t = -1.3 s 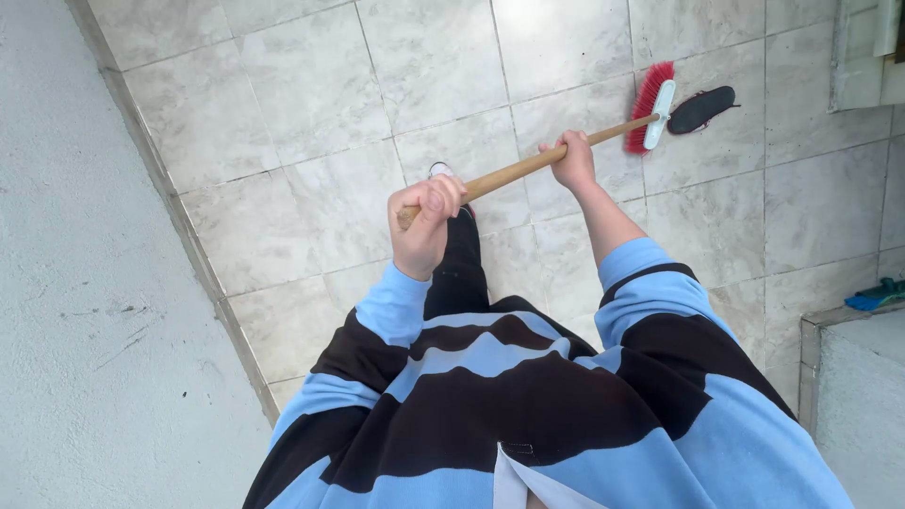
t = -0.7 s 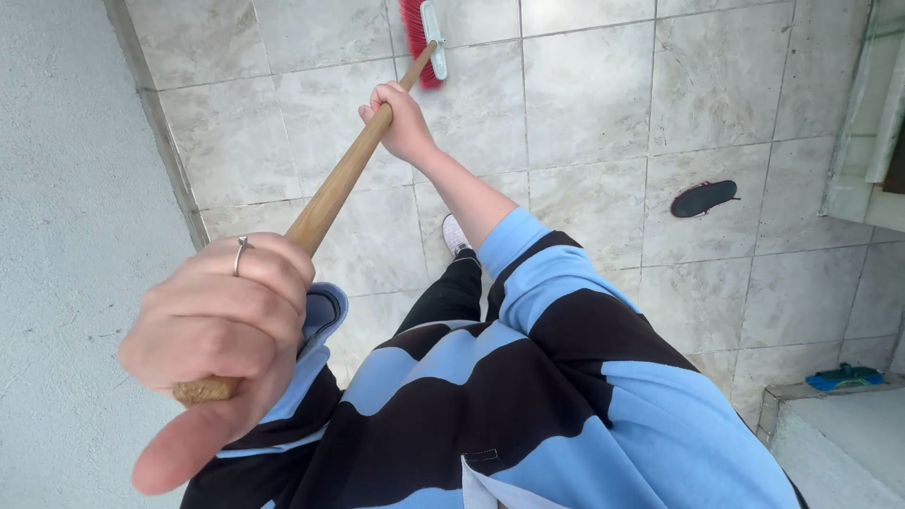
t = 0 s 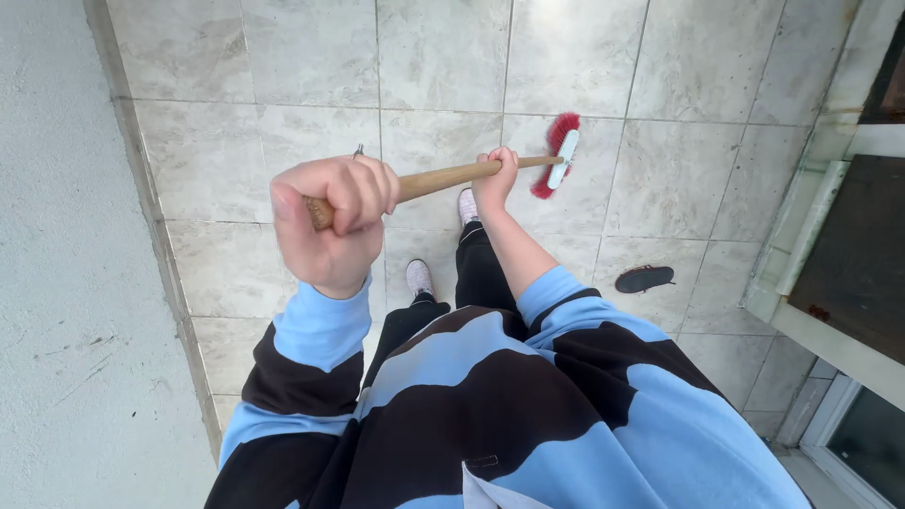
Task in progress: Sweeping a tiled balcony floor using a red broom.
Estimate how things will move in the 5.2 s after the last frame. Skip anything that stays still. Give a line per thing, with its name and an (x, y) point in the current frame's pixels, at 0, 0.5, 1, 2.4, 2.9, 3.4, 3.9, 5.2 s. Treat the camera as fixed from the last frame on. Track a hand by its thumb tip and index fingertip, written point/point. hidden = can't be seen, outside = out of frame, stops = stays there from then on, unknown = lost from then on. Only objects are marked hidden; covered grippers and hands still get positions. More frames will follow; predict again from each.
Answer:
red broom with wooden handle: (523, 163) (416, 6) outside outside outside outside outside (363, 184)
left hand: (285, 192)/(348, 243) outside/(133, 249) outside outside outside outside outside (340, 51)/(363, 83)
right hand: (484, 159)/(491, 165) (397, 75)/(421, 79) outside outside (130, 96)/(124, 94) (168, 21)/(158, 22) (98, 244)/(95, 213) outside

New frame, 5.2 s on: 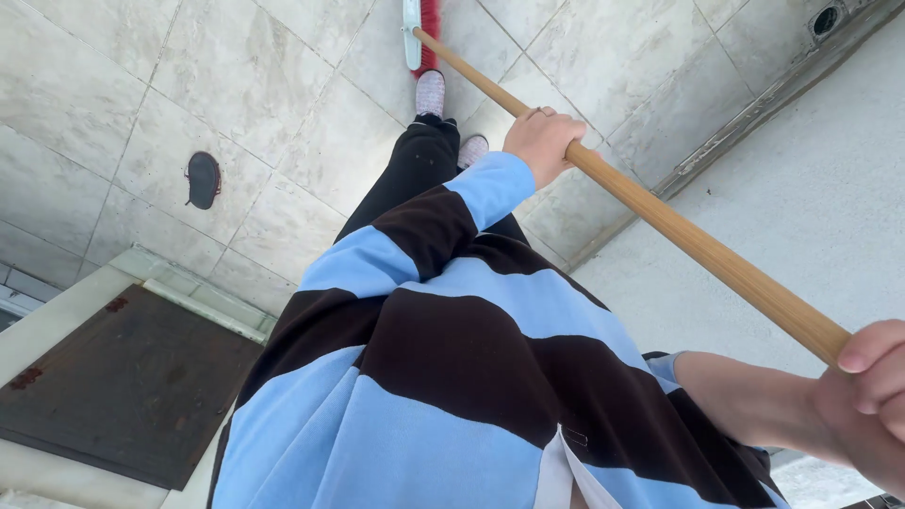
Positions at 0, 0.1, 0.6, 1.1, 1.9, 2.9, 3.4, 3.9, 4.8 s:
red broom with wooden handle: (505, 99) (445, 132) (497, 139) outside outside outside hidden hidden outside
left hand: (596, 157)/(564, 151) (532, 167)/(503, 167) (595, 165)/(563, 173) (328, 36)/(318, 26) outside outside outside outside outside
right hand: outside/(891, 447) (896, 385)/(836, 384) outside/(858, 356) (589, 82)/(557, 147) (548, 69)/(498, 163) unknown

